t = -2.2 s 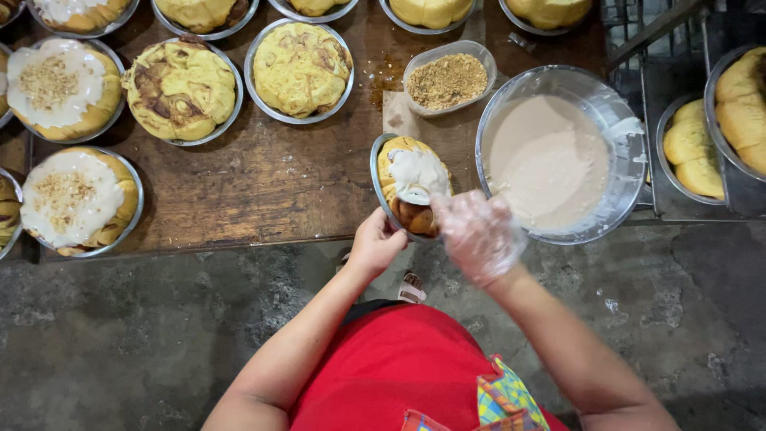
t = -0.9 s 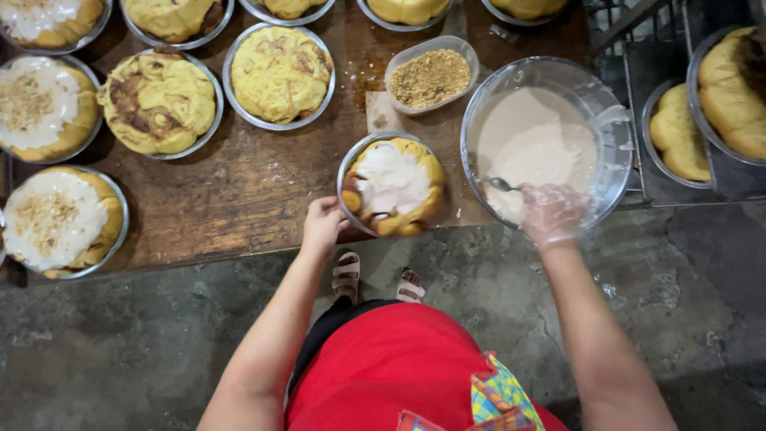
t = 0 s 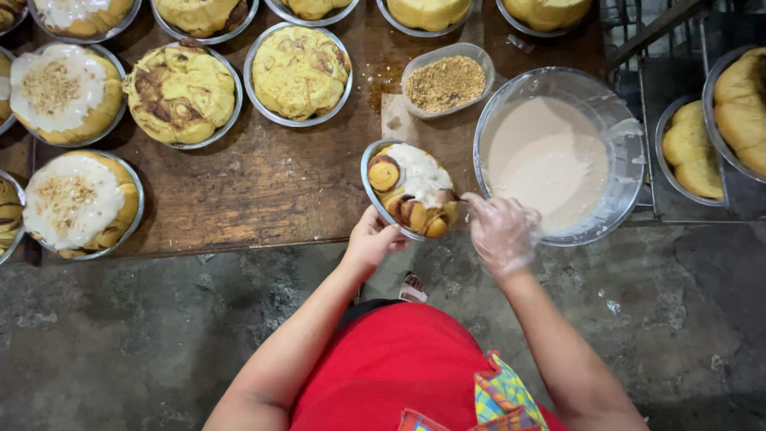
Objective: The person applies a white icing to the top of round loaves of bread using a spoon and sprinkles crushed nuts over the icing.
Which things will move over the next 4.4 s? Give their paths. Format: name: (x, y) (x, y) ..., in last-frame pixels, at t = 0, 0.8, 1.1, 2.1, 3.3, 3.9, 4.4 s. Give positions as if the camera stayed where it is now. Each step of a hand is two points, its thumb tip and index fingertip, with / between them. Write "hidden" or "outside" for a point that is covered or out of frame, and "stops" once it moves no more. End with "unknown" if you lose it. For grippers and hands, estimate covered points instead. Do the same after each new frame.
metal spoon: (450, 198) (438, 219) (433, 206) (505, 191) (433, 221) (446, 214) (501, 190)
left hand: (397, 225)/(396, 209) (391, 216)/(390, 199) (390, 217)/(388, 201) (370, 226)/(365, 216) (385, 220)/(379, 210) (376, 219)/(373, 207) (356, 217)/(354, 208)
right hand: (467, 210)/(468, 207) (468, 239)/(453, 222) (454, 216)/(444, 204) (527, 204)/(520, 198) (467, 228)/(447, 223) (465, 237)/(447, 220) (523, 211)/(517, 194)

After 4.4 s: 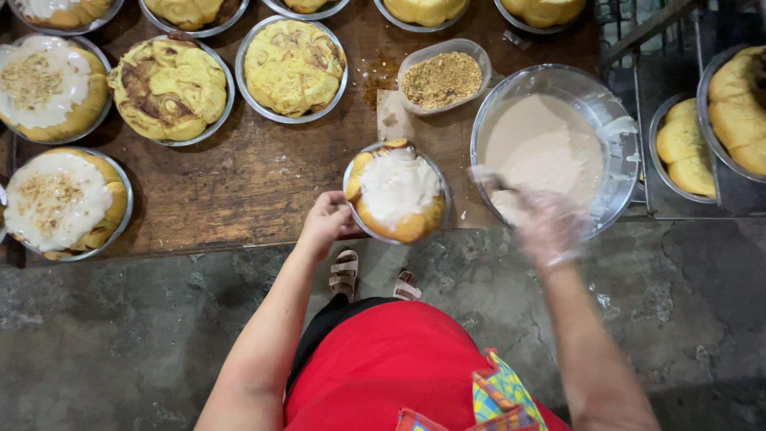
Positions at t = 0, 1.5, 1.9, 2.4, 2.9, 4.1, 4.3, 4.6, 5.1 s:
iced round loaf in metal pan: (396, 192) (395, 182) (392, 182) (389, 181) (397, 180) (390, 185) (389, 190) (372, 186) (371, 178)
metal spoon: (498, 183) (436, 191) (415, 216) (424, 221) (507, 178) (410, 212) (418, 219) (416, 190) (400, 207)
left hand: (351, 209)/(349, 200) (379, 218)/(373, 200) (370, 212)/(365, 197) (347, 199)/(345, 194) (357, 205)/(351, 190) (375, 219)/(374, 202) (368, 221)/(367, 205) (328, 213)/(321, 203) (367, 231)/(366, 227)
right hand: (520, 204)/(514, 187) (454, 208)/(458, 216) (445, 232)/(431, 218) (457, 239)/(438, 220) (527, 186)/(524, 180) (434, 216)/(418, 208) (446, 225)/(426, 214) (464, 211)/(446, 196) (425, 223)/(418, 208)

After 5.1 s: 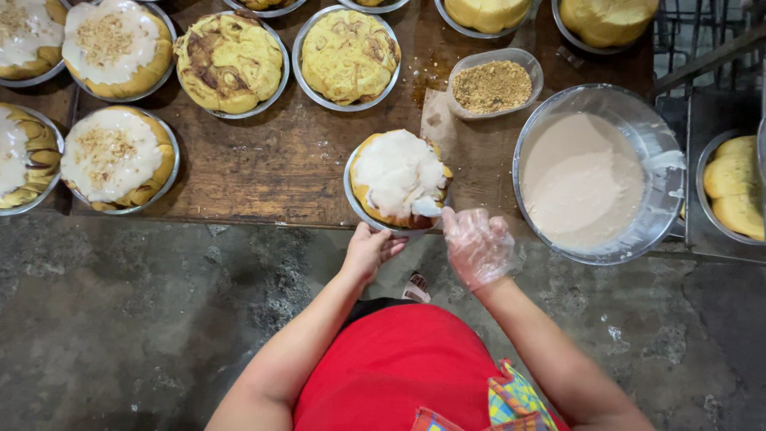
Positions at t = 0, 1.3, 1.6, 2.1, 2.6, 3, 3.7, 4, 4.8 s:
iced round loaf in metal pan: (397, 180) (406, 183) (411, 189) (406, 189) (383, 180) (377, 181) (368, 197) (375, 180) (377, 142)
metal spoon: (430, 210) (441, 203) (449, 202) (447, 223) (529, 190) (557, 231) hidden hidden hidden
left hand: (387, 231)/(386, 227) (402, 226)/(402, 222) (396, 229)/(396, 222) (384, 225)/(383, 221) (356, 230)/(357, 221) (371, 234)/(365, 226) (331, 242)/(335, 219) (347, 231)/(347, 210) (341, 197)/(343, 172)
right hand: (453, 228)/(447, 213) (466, 228)/(454, 208) (483, 231)/(466, 210) (475, 243)/(459, 224) (549, 209)/(553, 207) (577, 244)/(578, 248) (502, 106)/(504, 109) (475, 106)/(477, 102) (367, 100)/(357, 95)

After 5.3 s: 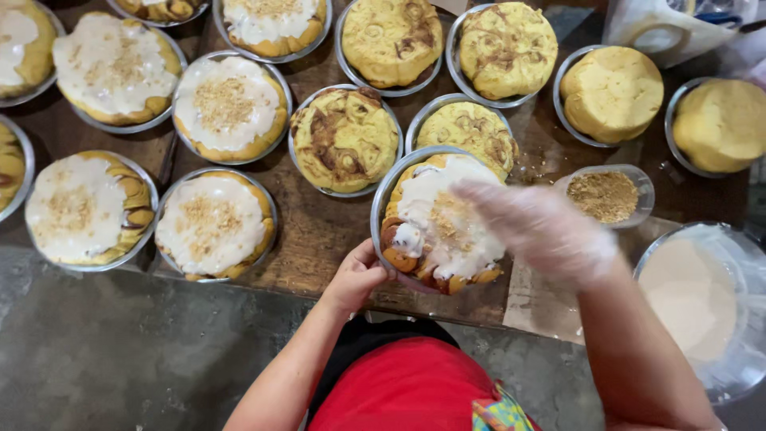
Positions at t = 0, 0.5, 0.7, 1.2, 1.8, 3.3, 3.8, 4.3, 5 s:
iced round loaf in metal pan: (443, 220) (439, 222) (442, 218) (469, 222) (429, 211) (349, 234) (115, 272) outside (259, 90)
golden cinnamon loaf in metal pan: (389, 41) (389, 41) (389, 41) (389, 41) (389, 41) (389, 41) (389, 41) (389, 41) (448, 55)
left hand: (386, 270)/(393, 246) (390, 279)/(393, 251) (396, 276)/(397, 251) (417, 279)/(418, 253) (398, 277)/(393, 253) (335, 323)/(315, 285) (165, 367)/(111, 340) (27, 324)/outside (217, 166)/(225, 134)
right hand: (501, 206)/(473, 190) (551, 180)/(558, 172) (575, 171)/(580, 166) (508, 201)/(503, 186) (458, 226)/(445, 215) (558, 150)/(563, 148) (589, 152)/(597, 143) (444, 96)/(440, 99) (478, 113)/(488, 93)

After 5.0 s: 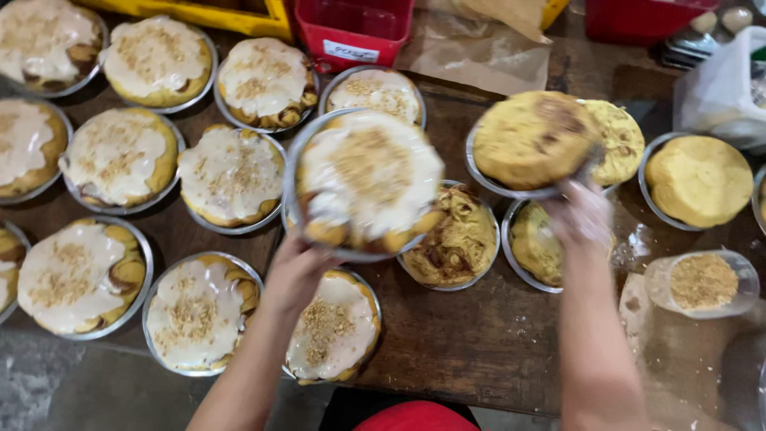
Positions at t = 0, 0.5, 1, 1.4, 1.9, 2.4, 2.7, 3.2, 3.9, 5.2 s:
iced round loaf in metal pan: (365, 182) (487, 131) (469, 122) (471, 142) stops
golden cinnamon loaf in metal pan: (534, 144) (617, 354) (517, 343) (518, 338) (548, 339) (559, 343) (522, 347) (511, 353) stops
dark-swirled cinnamon loaf in metal pan: (449, 237) (449, 237) (449, 237) (449, 237) (449, 237) (449, 237) (449, 237) (460, 237) (442, 240) (441, 263)
left hand: (324, 251)/(326, 219) (445, 154)/(448, 138) (437, 150)/(443, 143) (462, 338)/(456, 324) (470, 329)/(461, 318) (464, 351)/(458, 343) (463, 352)/(459, 343) (439, 277)/(429, 266) (458, 290)/(444, 275) (432, 322)/(427, 303)
right hand: (553, 188)/(560, 168) (648, 420)/(652, 379) (548, 385)/(559, 362) (539, 329)/(543, 312) (567, 334)/(582, 309) (563, 379)/(576, 359) (508, 397)/(508, 370) (499, 264)/(501, 249) (500, 219)/(483, 218) (433, 282)/(486, 256)

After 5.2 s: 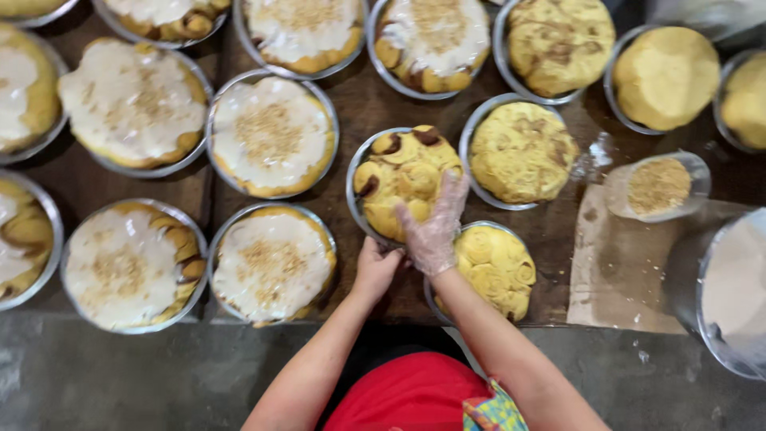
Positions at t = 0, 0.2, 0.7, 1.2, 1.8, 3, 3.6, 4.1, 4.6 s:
dark-swirled cinnamon loaf in metal pan: (407, 186) (406, 188) (355, 160) stops
pale yellow cinnamon loaf in metal pan: (519, 151) (519, 151) (514, 143) (483, 138) (513, 151) (485, 156) stops
brown-flecked cinnamon loaf in metal pan: (555, 43) (555, 43) (555, 43) (555, 43) (555, 43) (524, 11) (537, 21) (520, 29) (510, 50)
left hand: (402, 248)/(395, 230) (400, 250)/(393, 230) (365, 236)/(347, 231) (442, 180)/(435, 171) (472, 191)/(467, 189) (469, 120)/(458, 110) (505, 58)/(493, 56) (487, 65)/(479, 55) (465, 88)/(469, 85)
right hand: (398, 206)/(455, 173) (416, 191)/(468, 177) (509, 170)/(526, 146) (518, 143)/(511, 141) (561, 149)/(543, 143) (554, 55)/(564, 41) (578, 10)/(564, 21) (558, 63)/(545, 20) (568, 129)/(564, 114)

